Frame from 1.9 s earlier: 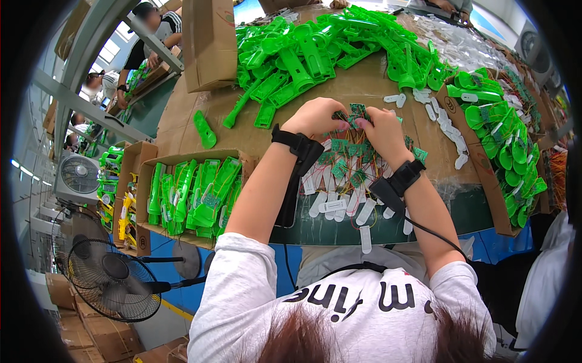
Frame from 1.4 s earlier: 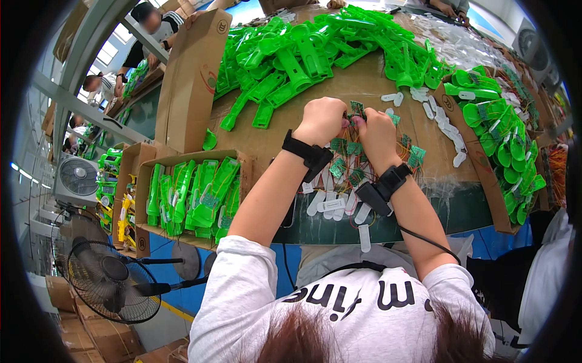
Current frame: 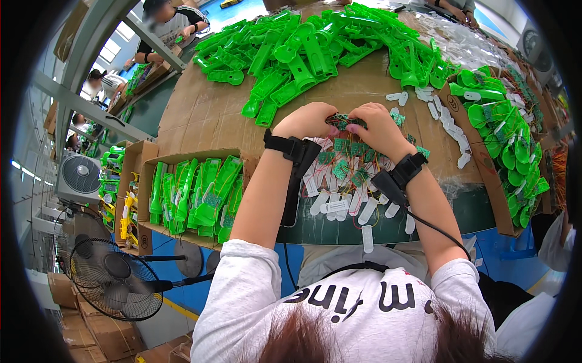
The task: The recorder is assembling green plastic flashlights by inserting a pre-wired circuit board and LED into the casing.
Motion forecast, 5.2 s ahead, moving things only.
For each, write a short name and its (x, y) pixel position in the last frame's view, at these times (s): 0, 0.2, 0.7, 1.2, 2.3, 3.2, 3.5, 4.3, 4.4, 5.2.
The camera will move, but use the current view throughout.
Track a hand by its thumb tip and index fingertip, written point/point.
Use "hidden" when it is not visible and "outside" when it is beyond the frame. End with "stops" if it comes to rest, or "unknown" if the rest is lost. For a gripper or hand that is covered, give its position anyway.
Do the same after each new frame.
panel of wired green circuit boards: (345, 121) (341, 119) (340, 120) (342, 121) (365, 121) (372, 115) (364, 110) (362, 113) (359, 112) (350, 114)
left hand: (333, 134)/(334, 122) (336, 131)/(333, 122) (328, 124)/(327, 120) (328, 123)/(331, 119) (342, 115)/(337, 112) (367, 115)/(363, 112) (361, 112)/(360, 104) (356, 116)/(345, 117) (353, 117)/(344, 116) (347, 113)/(339, 117)
right hand: (352, 128)/(352, 119) (348, 127)/(348, 121) (348, 126)/(353, 126) (355, 130)/(353, 127) (388, 119)/(388, 114) (377, 113)/(383, 115) (371, 110)/(368, 101) (365, 113)/(368, 112) (365, 112)/(367, 108) (356, 113)/(356, 109)

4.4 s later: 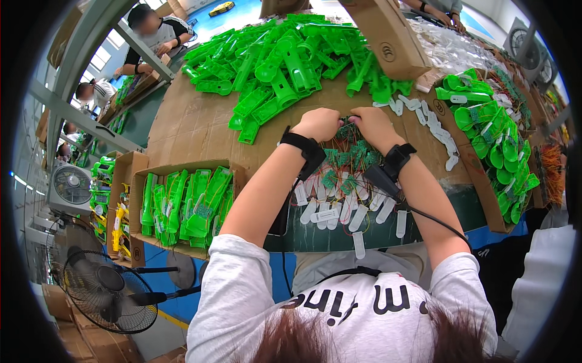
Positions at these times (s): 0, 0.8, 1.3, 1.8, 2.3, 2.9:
panel of wired green circuit boards: (346, 120) (338, 122) (332, 119) (334, 119) (330, 116) (328, 122)
left hand: (340, 125)/(332, 124) (335, 122)/(327, 125) (327, 121)/(328, 116) (329, 121)/(322, 123) (320, 120)/(321, 111) (320, 119)/(314, 115)
right hand: (353, 120)/(354, 116) (343, 121)/(343, 117) (340, 114)/(339, 100) (336, 117)/(338, 115) (339, 115)/(340, 111) (339, 111)/(339, 104)

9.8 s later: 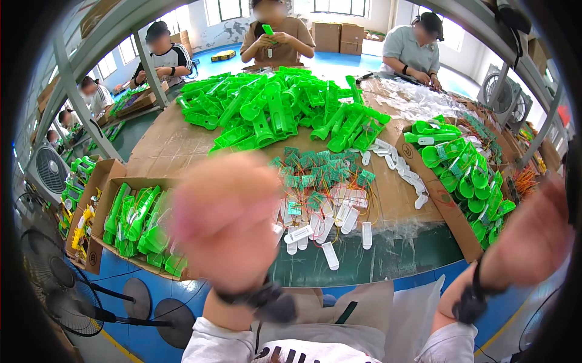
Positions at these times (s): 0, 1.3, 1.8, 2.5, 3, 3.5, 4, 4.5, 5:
green flashlight casing half: hidden (299, 118) (338, 165) (336, 179) (345, 177) (342, 171) outside hidden hidden
left hand: (182, 226)/(195, 235) (299, 174)/(307, 181) (333, 183)/(295, 148) (300, 168)/(313, 178) (317, 176)/(325, 173) (304, 172)/(315, 167) (322, 197)/(331, 198) (335, 197)/(338, 197) (341, 198)/(341, 195)

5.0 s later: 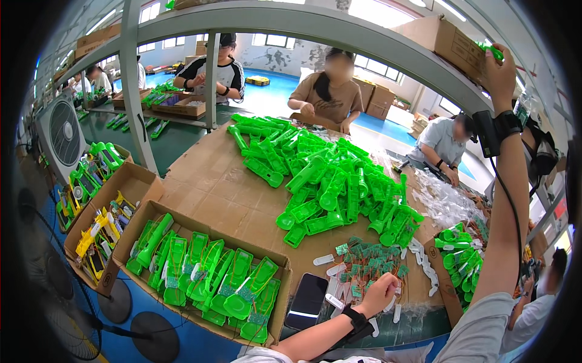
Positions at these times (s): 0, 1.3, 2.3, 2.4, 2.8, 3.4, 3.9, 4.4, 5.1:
green flashlight casing half: hidden (334, 188) (403, 274) (399, 276) (395, 283) (400, 262) (376, 264) (384, 265) (384, 265)
white oval plastic switch piece: hidden hidden hidden hidden hidden hidden (439, 292) (432, 284) (396, 277)
left hand: (393, 286)/(394, 284) (398, 288)/(400, 285) (391, 279)/(395, 276) (398, 290)/(394, 273) (398, 294)/(394, 278) (385, 275)/(389, 273) (379, 273)/(383, 269) (378, 276)/(386, 263) (384, 275)/(386, 266)
right hand: (488, 49)/(494, 43) (338, 209)/(334, 199) (421, 260)/(414, 255) (416, 262)/(407, 256) (416, 267)/(408, 261) (417, 271)/(426, 253) (404, 278)/(409, 264) (431, 288)/(434, 284) (400, 273)/(398, 274)

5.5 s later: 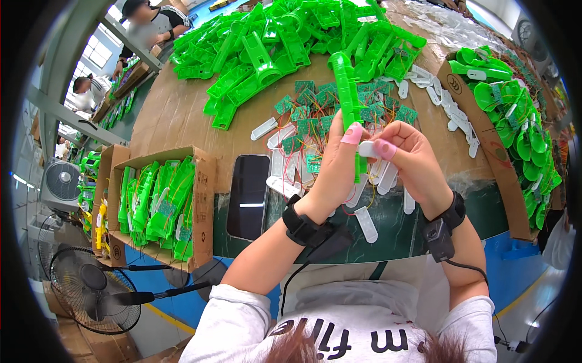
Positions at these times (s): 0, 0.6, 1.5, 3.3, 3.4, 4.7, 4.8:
green flashlight casing half: (350, 113) (355, 119) (363, 121) (326, 97) (324, 98) (344, 103) (344, 103)
white oval plastic switch piece: (368, 149) (373, 140) (374, 142) (339, 135) (339, 138) (356, 148) (356, 148)
left hand: (357, 126)/(359, 110) (351, 125)/(337, 93) (359, 132)/(347, 98) (375, 141)/(348, 104) (376, 145)/(347, 104) (381, 155)/(361, 105) (381, 156)/(361, 106)
right hand: (383, 138)/(381, 135) (383, 140)/(375, 122) (382, 142)/(377, 126) (409, 126)/(401, 117) (400, 131)/(391, 122) (407, 121)/(403, 119) (407, 120)/(403, 118)

